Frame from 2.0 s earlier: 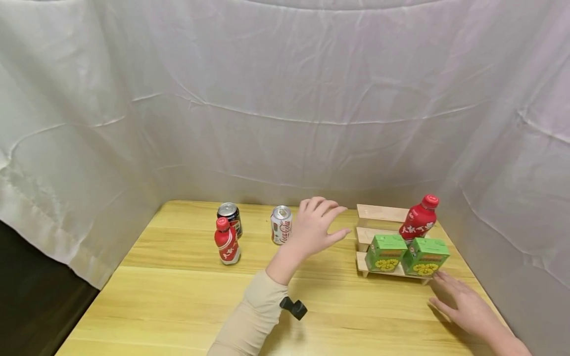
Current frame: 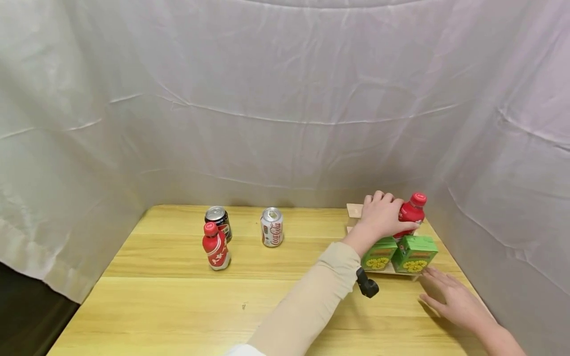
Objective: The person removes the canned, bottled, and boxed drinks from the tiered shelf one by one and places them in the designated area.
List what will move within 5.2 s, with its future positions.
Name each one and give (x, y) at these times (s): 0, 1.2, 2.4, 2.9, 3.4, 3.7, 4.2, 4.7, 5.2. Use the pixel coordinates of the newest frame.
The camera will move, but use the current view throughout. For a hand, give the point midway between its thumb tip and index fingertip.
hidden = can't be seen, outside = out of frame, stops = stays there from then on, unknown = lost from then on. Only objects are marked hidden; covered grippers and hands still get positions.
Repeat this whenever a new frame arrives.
red drink bottle: (409, 217) (404, 213) (369, 199) (345, 209) (321, 221) (304, 229) (282, 236) (271, 242) (267, 245)
left hand: (412, 215) (409, 209) (376, 199) (352, 206) (326, 216) (310, 223) (287, 231) (275, 234) (271, 239)

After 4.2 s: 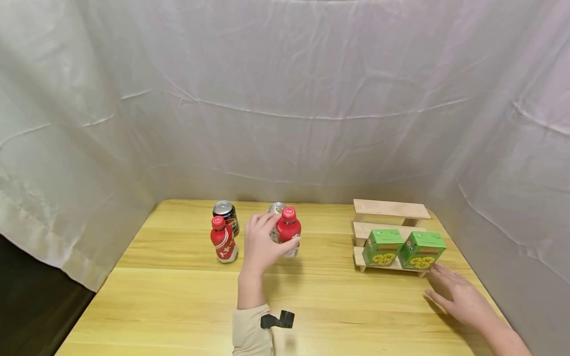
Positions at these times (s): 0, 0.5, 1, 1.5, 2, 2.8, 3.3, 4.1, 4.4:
red drink bottle: (288, 231) (277, 237) (272, 240) stops
left hand: (293, 226) (281, 229) (277, 233) (278, 236) (278, 236) (280, 224) (318, 229) (364, 244) (370, 243)

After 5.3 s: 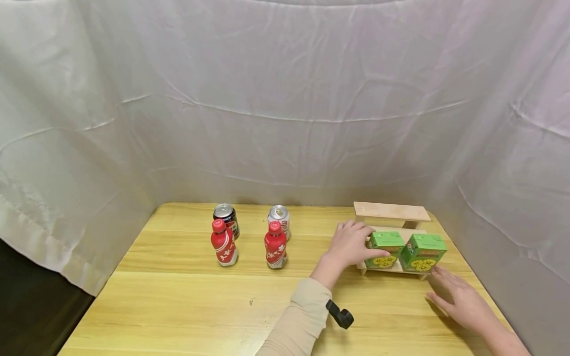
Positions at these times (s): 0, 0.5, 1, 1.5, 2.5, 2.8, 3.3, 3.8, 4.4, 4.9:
green drink carton: (384, 250) (384, 251) (376, 254) (362, 256) (324, 270) (313, 273) (291, 279) (266, 283) (238, 277) (226, 276)
left hand: (385, 243) (385, 245) (379, 247) (364, 251) (323, 269) (313, 273) (292, 276) (267, 278) (240, 270) (226, 269)

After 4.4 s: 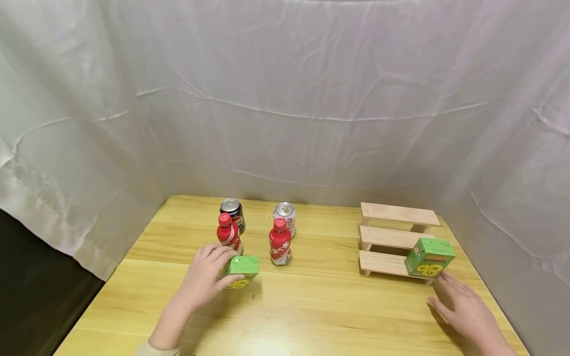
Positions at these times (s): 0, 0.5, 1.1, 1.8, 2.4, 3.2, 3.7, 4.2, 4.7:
green drink carton: (241, 271) (230, 270) (221, 270) stops
left hand: (243, 265) (230, 263) (216, 261) (214, 258) (217, 253) (266, 253) (303, 260) (331, 265) (352, 257)

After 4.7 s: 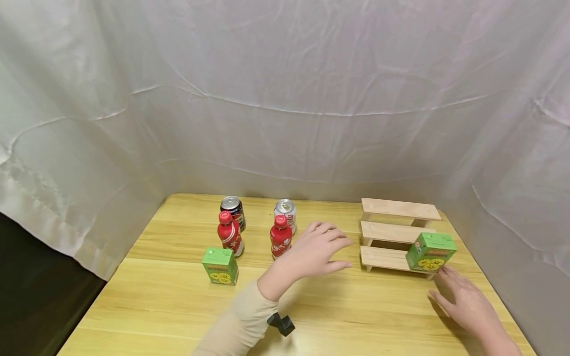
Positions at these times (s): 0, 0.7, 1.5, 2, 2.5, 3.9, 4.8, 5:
green drink carton: (431, 252) (431, 252) (431, 252) (431, 252) (432, 252) (415, 253) (374, 250) (366, 251)
left hand: (354, 253) (387, 241) (417, 234) (426, 235) (434, 241) (421, 239) (380, 237) (369, 240)

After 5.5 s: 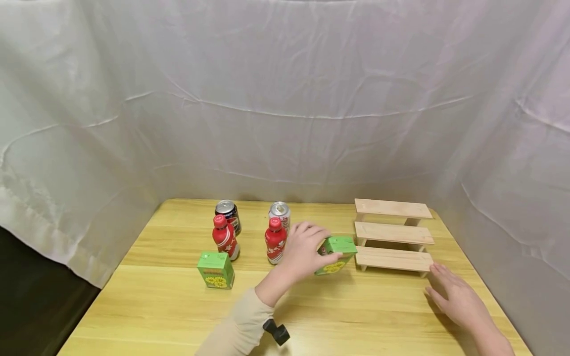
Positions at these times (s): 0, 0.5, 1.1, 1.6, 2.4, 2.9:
green drink carton: (336, 255) (311, 262) (295, 270) (287, 272) (279, 274) (277, 274)
left hand: (338, 245) (314, 252) (297, 262) (288, 265) (275, 264) (272, 263)

